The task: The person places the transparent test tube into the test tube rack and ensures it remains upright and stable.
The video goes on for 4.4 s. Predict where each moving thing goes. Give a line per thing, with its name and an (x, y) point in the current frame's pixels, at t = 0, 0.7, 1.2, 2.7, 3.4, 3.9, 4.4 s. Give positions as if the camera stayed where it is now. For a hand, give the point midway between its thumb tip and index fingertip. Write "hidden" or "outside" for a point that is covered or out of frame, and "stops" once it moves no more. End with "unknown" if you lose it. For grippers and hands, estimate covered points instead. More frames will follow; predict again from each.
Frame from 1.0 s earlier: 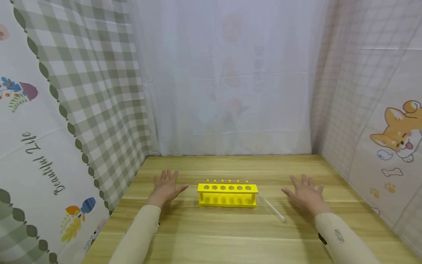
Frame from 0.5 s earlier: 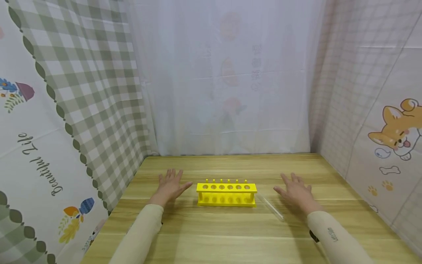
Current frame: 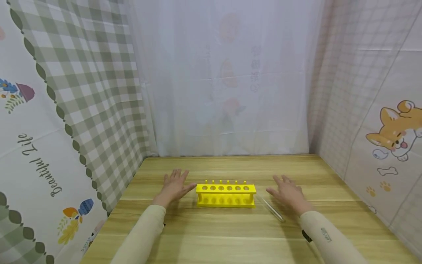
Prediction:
transparent test tube: (272, 208) (272, 208) hidden (268, 155) (257, 153) (253, 159) (249, 166)
left hand: (195, 178) (202, 182) (204, 186) stops
right hand: (275, 183) (268, 189) (264, 196) (272, 165) (259, 161) (255, 166) (252, 170)

